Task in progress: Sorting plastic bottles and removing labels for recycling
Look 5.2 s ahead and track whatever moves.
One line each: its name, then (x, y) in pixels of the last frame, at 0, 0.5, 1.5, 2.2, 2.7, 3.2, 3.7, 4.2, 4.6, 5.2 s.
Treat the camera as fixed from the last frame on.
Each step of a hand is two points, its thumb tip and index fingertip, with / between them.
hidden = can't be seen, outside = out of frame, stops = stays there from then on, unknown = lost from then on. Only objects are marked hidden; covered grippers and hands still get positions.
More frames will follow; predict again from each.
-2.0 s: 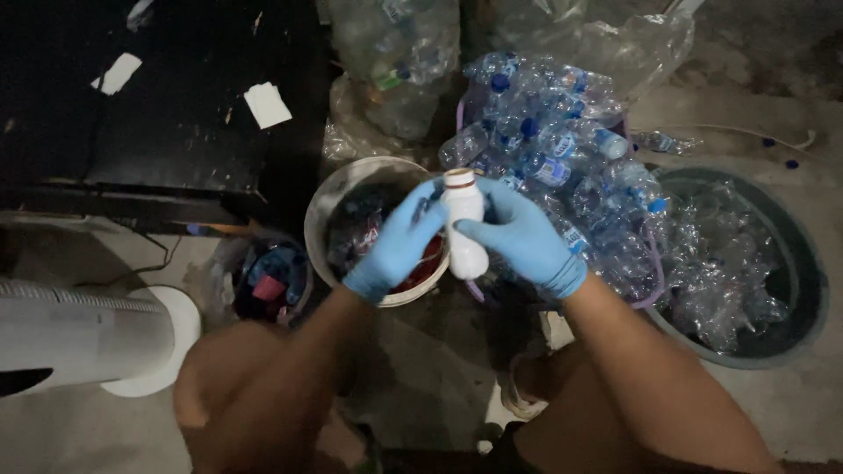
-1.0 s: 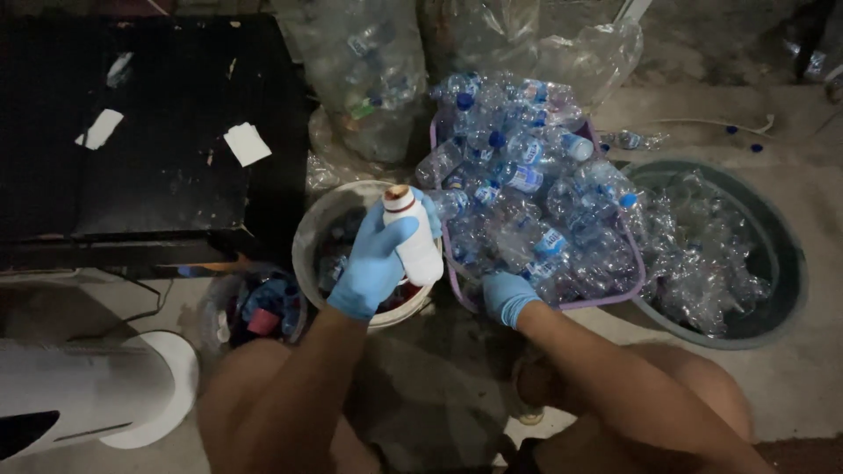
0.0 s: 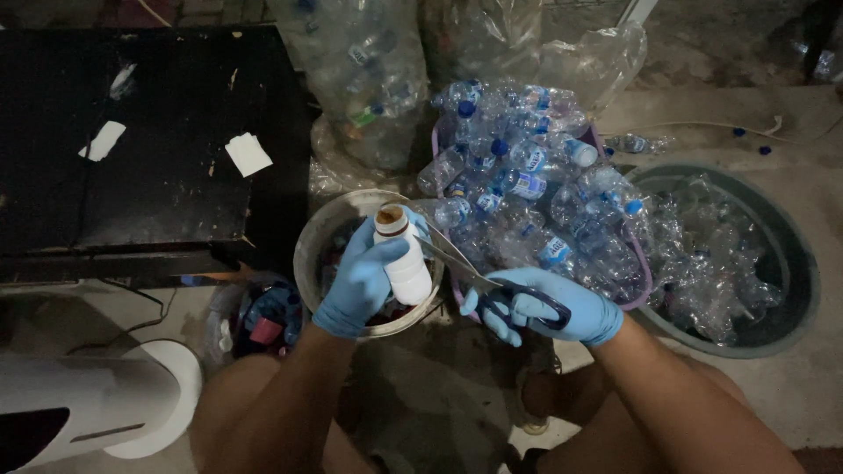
small white plastic bottle with red neck ring: (402, 255) (399, 260) (395, 258) (396, 250) (402, 250) (467, 253) (464, 245) (457, 247) (458, 245) (468, 255)
dark-handled scissors: (487, 286) (493, 292) (483, 262) (477, 294) (474, 295) hidden hidden hidden hidden hidden
left hand: (406, 245)/(407, 217) (422, 266)/(421, 230) (392, 238)/(396, 214) (405, 225)/(398, 206) (415, 227)/(405, 206) (468, 249)/(452, 208) (472, 256)/(443, 250) (454, 247)/(440, 253) stops
right hand: (520, 305)/(500, 322) (513, 305)/(494, 325) (480, 283)/(471, 269) (494, 307)/(501, 309) (493, 305)/(498, 311) (456, 295)/(481, 192) (459, 266)/(470, 208) (455, 264)/(470, 219) (456, 265)/(464, 229) (455, 273)/(468, 231)

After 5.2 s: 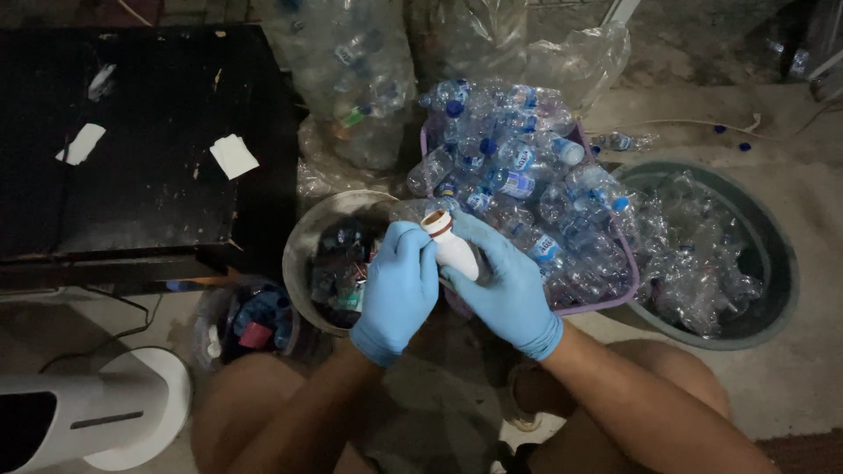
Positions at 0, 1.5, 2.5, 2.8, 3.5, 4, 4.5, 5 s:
small white plastic bottle with red neck ring: (454, 249) (446, 253) (450, 232) (437, 241) (448, 275) (437, 244) (470, 297) (448, 251)
left hand: (437, 239)/(428, 244) (418, 229)/(412, 229) (350, 246)/(350, 244) (362, 214)/(346, 205) (462, 250)/(463, 210) (445, 231)/(432, 221) (456, 243)/(470, 210) (443, 218)/(440, 201)
right hand: (441, 268)/(454, 225) (461, 243)/(454, 224) (448, 246)/(454, 218) (431, 270)/(437, 237) (426, 300)/(423, 287) (426, 265)/(434, 255) (431, 306)/(440, 313) (418, 271)/(434, 265)

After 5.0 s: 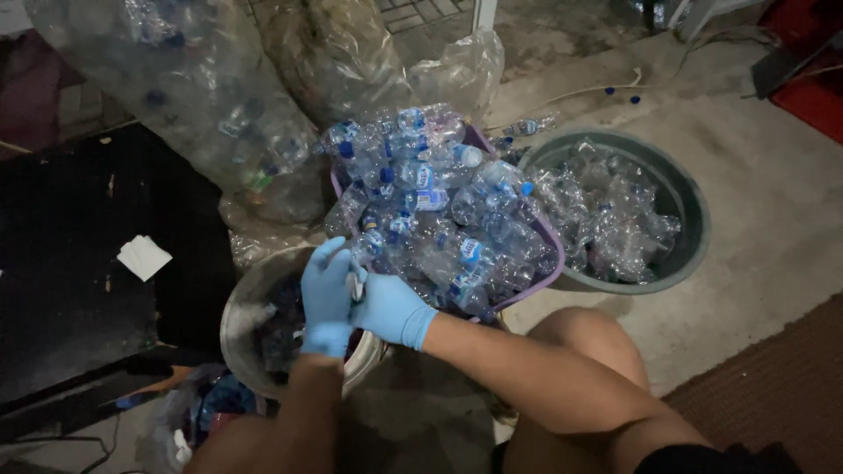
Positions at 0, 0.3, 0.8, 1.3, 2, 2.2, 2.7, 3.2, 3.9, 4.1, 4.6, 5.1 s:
small white plastic bottle with red neck ring: (357, 286) (361, 275) (387, 247) (567, 172) (651, 257) (651, 267) (638, 276) stops
clear Aqua bottle with blue label: (344, 250) (344, 250) (344, 250) (344, 250) hidden hidden hidden (327, 335) (301, 333) (264, 286) (332, 226) (332, 281)
blue bottle cap: hidden hidden hidden (389, 237) hidden hidden hidden hidden hidden hidden (284, 169) (253, 245)
left hand: (353, 254)/(347, 238) (352, 246)/(350, 239) (354, 216)/(354, 201) (335, 261)/(314, 248) (374, 262)/(376, 271) (375, 267)/(374, 276) (317, 274)/(314, 280) (320, 345)/(308, 340) (304, 327)/(295, 302) (253, 298)/(222, 267) (333, 321)/(328, 291) (224, 260)/(219, 216)
right hand: (342, 312)/(358, 300) (367, 294)/(373, 290) (393, 272)/(393, 251) (582, 168)/(575, 170) (664, 258)/(660, 263) (653, 259)/(661, 283) (674, 179)/(666, 178) (532, 145)/(524, 128) (340, 236)/(325, 218) (301, 291)/(302, 295) (345, 245)/(336, 248) (341, 353)/(314, 288)

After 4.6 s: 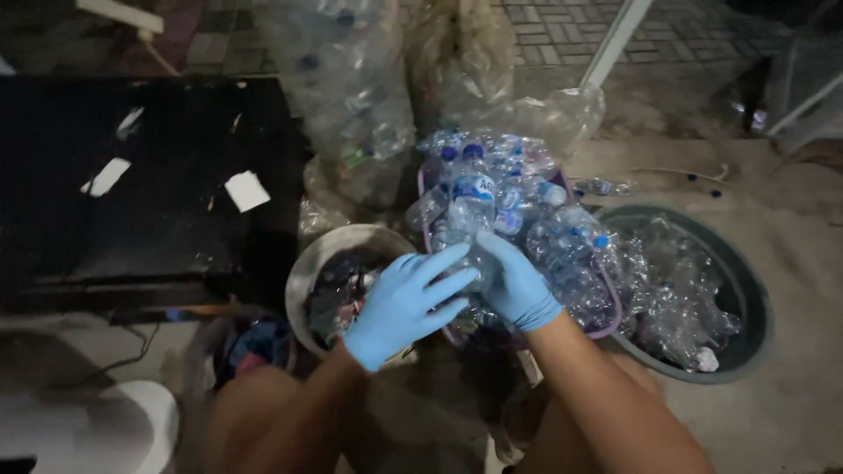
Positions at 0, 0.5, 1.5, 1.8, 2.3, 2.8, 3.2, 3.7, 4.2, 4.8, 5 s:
clear Aqua bottle with blue label: (469, 217) (451, 260) (474, 301) (469, 282) (487, 309) (467, 276) (469, 277) (461, 273) (409, 269) (394, 282) (389, 287)
blue bottle cap: (473, 154) (415, 209) (438, 245) (438, 241) (444, 258) (436, 244) (432, 248) (368, 240) (246, 324) hidden hidden
left hand: (469, 295)/(480, 267) (396, 213)/(404, 176) (434, 244)/(445, 236) (444, 245)/(445, 232) (435, 263)/(453, 245) (439, 252)/(430, 245) (433, 263)/(442, 238) (381, 240)/(383, 238) (244, 330)/(249, 312) (219, 334)/(223, 323) (290, 307)/(281, 294)
right hand: (484, 236)/(472, 236) (457, 327)/(447, 264) (451, 324)/(444, 278) (454, 312)/(463, 254) (481, 328)/(456, 289) (457, 307)/(465, 242) (457, 311)/(458, 250) (447, 307)/(451, 254) (410, 297)/(409, 258) (399, 310)/(397, 271) (385, 311)/(383, 263)

